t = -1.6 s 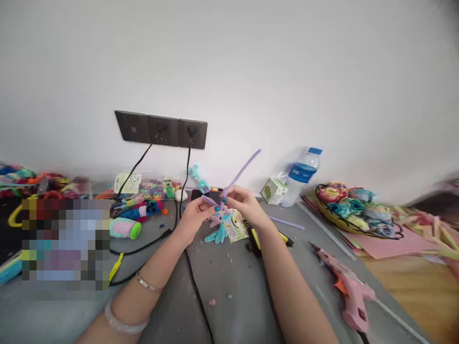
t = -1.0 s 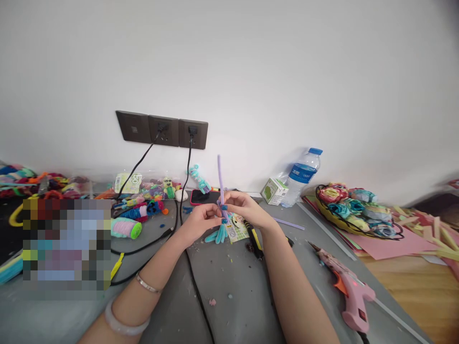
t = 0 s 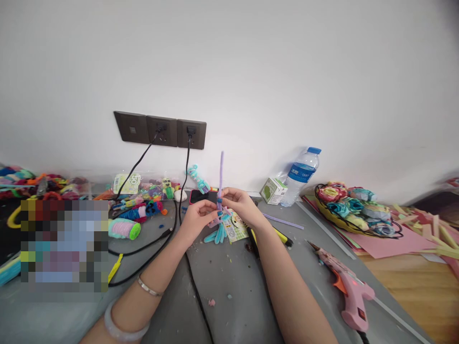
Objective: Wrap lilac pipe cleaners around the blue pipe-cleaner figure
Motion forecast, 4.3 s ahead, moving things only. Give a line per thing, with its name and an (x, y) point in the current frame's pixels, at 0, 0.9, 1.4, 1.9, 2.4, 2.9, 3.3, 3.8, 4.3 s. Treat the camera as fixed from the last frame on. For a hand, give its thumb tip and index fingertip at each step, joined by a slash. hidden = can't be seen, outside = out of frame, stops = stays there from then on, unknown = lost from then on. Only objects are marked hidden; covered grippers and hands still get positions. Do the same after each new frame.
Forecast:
left hand: (222, 211)/(218, 210) (220, 214)/(220, 211) (220, 211)/(219, 209) (218, 212)/(220, 208) (217, 214)/(220, 208) (211, 208)/(214, 211) stops

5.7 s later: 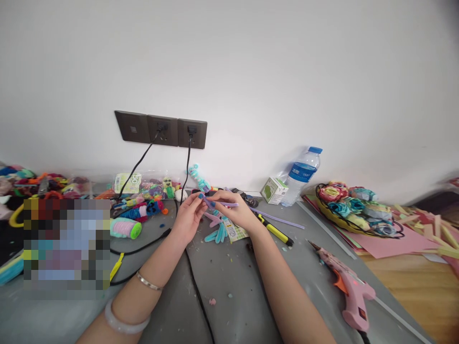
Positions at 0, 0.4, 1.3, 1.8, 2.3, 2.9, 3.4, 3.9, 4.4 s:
left hand: (202, 195)/(202, 194) (203, 196)/(201, 195) (215, 199)/(220, 207) (222, 210)/(223, 211) (220, 206)/(219, 206) (220, 203)/(215, 208) (215, 202)/(208, 204) (210, 198)/(204, 198) (206, 196)/(202, 195)
right hand: (212, 203)/(207, 203) (214, 201)/(210, 199) (222, 195)/(220, 201) (219, 206)/(220, 212) (220, 197)/(219, 199) (218, 199)/(217, 199) (216, 203)/(213, 202) (214, 201)/(210, 201) (214, 203)/(207, 202)

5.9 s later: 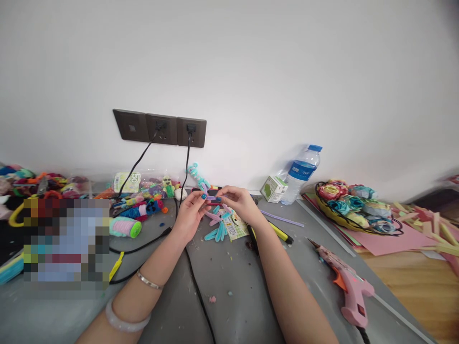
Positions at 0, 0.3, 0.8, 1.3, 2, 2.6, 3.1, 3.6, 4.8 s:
left hand: (207, 195)/(204, 195) (209, 196)/(208, 196) (210, 199)/(209, 198) (208, 197)/(207, 198) (209, 198)/(208, 198) (210, 204)/(215, 202) (212, 204)/(217, 204) (213, 201)/(213, 202) (209, 202)/(213, 203)

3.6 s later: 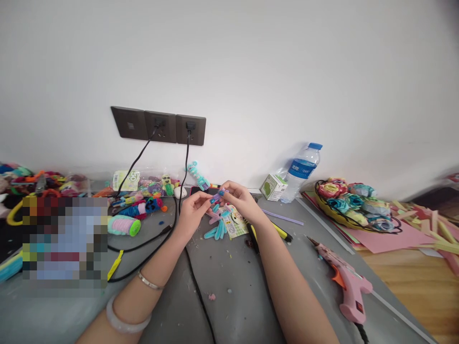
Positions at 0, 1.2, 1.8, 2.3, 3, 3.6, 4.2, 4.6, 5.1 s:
right hand: (219, 192)/(220, 193) (221, 193)/(222, 194) (221, 194)/(221, 194) (221, 193)/(220, 194) (221, 193)/(220, 193) (221, 192)/(219, 191) (224, 192)/(221, 190) (220, 195)/(217, 190) (214, 199)/(215, 201)

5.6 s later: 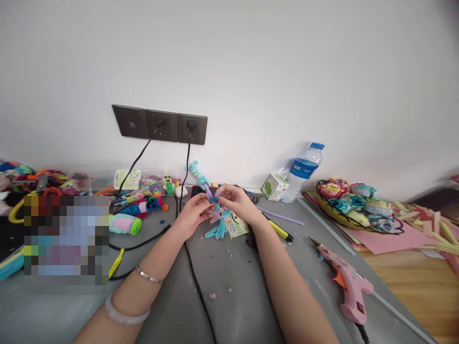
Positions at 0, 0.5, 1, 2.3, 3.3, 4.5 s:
left hand: (215, 199)/(211, 200) (209, 193)/(204, 193) (214, 196)/(211, 195) (224, 211)/(220, 209) (214, 201)/(213, 205) (215, 202)/(219, 200)
right hand: (214, 199)/(217, 198) (216, 200)/(217, 199) (220, 196)/(220, 196) (224, 201)/(224, 198) (219, 196)/(222, 197) (219, 196)/(224, 199)

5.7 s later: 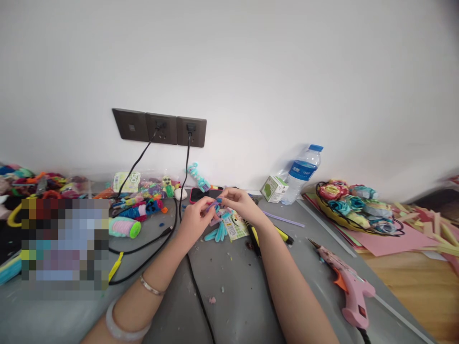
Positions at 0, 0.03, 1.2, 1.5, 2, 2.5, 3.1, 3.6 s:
lilac pipe cleaner: (278, 218) (278, 218) (258, 210) (258, 210) (256, 208) (266, 201) (259, 190) (242, 190)
right hand: (218, 199)/(220, 202) (219, 198)/(220, 203) (259, 209)/(256, 209) (259, 209)/(256, 214) (251, 206)/(253, 209) (256, 190)/(255, 186) (259, 175)/(254, 175) (250, 175)/(248, 185)

